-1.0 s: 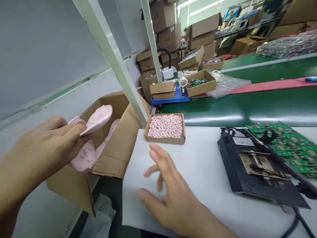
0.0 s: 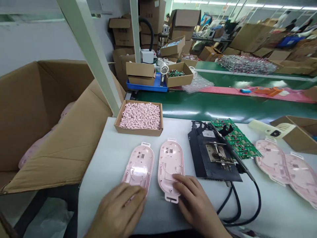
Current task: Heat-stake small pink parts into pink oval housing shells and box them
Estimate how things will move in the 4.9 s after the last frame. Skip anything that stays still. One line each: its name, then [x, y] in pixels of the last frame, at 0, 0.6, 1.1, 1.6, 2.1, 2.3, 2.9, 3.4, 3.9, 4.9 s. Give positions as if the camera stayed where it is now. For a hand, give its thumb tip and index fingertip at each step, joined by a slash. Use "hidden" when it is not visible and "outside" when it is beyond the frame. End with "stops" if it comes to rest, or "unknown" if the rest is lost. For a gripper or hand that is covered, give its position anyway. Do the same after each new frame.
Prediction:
pink oval housing shell: [171, 169] [172, 169] [176, 169] [176, 169] [176, 169] [176, 169] [176, 169] [176, 169] [176, 169] [167, 163]
small pink plastic part: hidden hidden hidden [149, 110] [164, 148] [170, 153] [171, 150] [169, 149] [170, 151] hidden
small pink plastic part: hidden hidden hidden hidden [152, 121] [148, 145] [144, 156] [141, 156] [141, 156] hidden
left hand: [139, 197]/[148, 192] [145, 123]/[145, 127] [140, 112]/[142, 113] [142, 117]/[149, 115] [151, 123]/[155, 121] [147, 148]/[151, 141] [143, 157]/[147, 156] stops
right hand: [181, 193]/[174, 188] [195, 203]/[180, 191] [157, 119]/[157, 120] [153, 111]/[149, 111] [171, 150]/[164, 150] [174, 156]/[170, 155] [175, 152]/[171, 150] [173, 153]/[169, 151] [173, 154]/[172, 156] [168, 146]/[164, 134]

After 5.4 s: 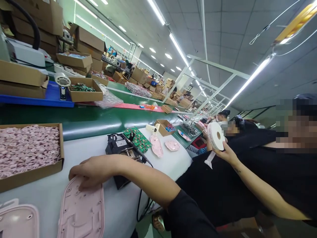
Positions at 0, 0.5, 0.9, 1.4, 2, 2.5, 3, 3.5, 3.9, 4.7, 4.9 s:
pink oval housing shell: [83, 212] [89, 231] outside outside outside outside outside stops
soldering iron: [136, 151] [136, 151] [136, 151] [136, 151] [140, 155] [126, 184] [128, 198] stops
small pink plastic part: hidden hidden [92, 215] [88, 214] hidden hidden [73, 215] [75, 219] stops
right hand: [80, 189]/[73, 182] [90, 210]/[88, 182] [103, 209]/[96, 187] [97, 211]/[93, 190] [138, 152]/[139, 152] [152, 194]/[130, 191] [113, 205]/[112, 202] [113, 199]/[114, 206] [111, 202]/[113, 207] stops

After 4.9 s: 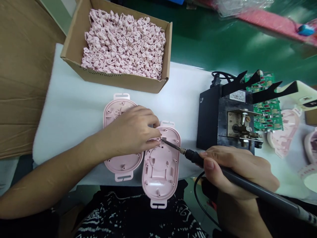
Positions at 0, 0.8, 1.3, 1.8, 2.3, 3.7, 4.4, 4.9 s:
pink oval housing shell: [123, 138] [123, 138] [123, 138] [123, 146] [124, 145] [124, 146] [124, 146] [121, 149]
soldering iron: [235, 180] [234, 178] [257, 168] [194, 154] [181, 146] [180, 142] [178, 142] [305, 113]
left hand: [161, 140]/[157, 137] [160, 141]/[157, 137] [132, 123]/[133, 98] [129, 125]/[139, 110] [124, 120]/[139, 111] [124, 119]/[139, 111] [124, 119]/[139, 111] [121, 120]/[136, 111]
right hand: [201, 156]/[204, 163] [202, 156]/[204, 163] [237, 154]/[249, 141] [170, 131]/[169, 141] [161, 129]/[161, 135] [160, 126]/[161, 135] [159, 126]/[160, 133] [273, 108]/[279, 95]

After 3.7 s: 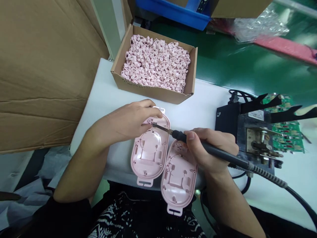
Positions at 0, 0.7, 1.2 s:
soldering iron: [211, 149] [209, 149] outside
right hand: [186, 133]/[186, 140] [185, 132]/[185, 139] [299, 128]/[304, 116]

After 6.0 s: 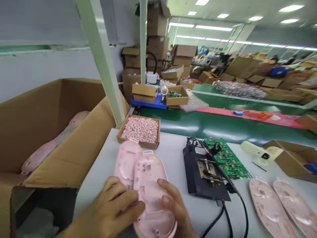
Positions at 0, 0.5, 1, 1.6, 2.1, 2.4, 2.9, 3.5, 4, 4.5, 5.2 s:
pink oval housing shell: [127, 165] [134, 183] [119, 195] [123, 190] stops
pink oval housing shell: [153, 197] [160, 185] stops
small pink plastic part: hidden hidden hidden hidden hidden hidden [141, 124] [127, 168] stops
small pink plastic part: hidden hidden hidden hidden hidden hidden hidden hidden [149, 133] [157, 165] [160, 166]
left hand: [137, 205]/[140, 199] [127, 210]/[136, 210] [128, 177]/[131, 172] [150, 133]/[149, 135] [139, 119]/[141, 123] [136, 120]/[137, 121] [141, 126]/[143, 123] [127, 170]/[127, 170] [125, 171]/[126, 171] [126, 169]/[127, 169] [126, 169]/[127, 168]
right hand: [145, 218]/[142, 204] [171, 206]/[162, 192] [175, 208]/[162, 192] [181, 207]/[165, 191] [154, 153]/[150, 148] [144, 139]/[149, 139] [147, 140]/[149, 137] [155, 140]/[153, 140] [151, 136]/[149, 135] [160, 165]/[158, 165] [163, 166]/[162, 167]

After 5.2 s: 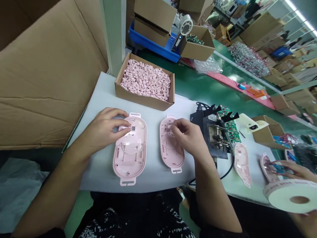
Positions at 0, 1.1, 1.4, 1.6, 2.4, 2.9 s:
left hand: [130, 128]/[130, 127] [129, 128]/[129, 127] [129, 127]/[130, 125] [129, 128]/[130, 114] [129, 130]/[132, 111] [130, 130]/[136, 115]
right hand: [174, 128]/[171, 129] [170, 128]/[168, 126] [173, 125]/[171, 119] [169, 126]/[170, 114] [172, 127]/[175, 116] [173, 127]/[174, 116]

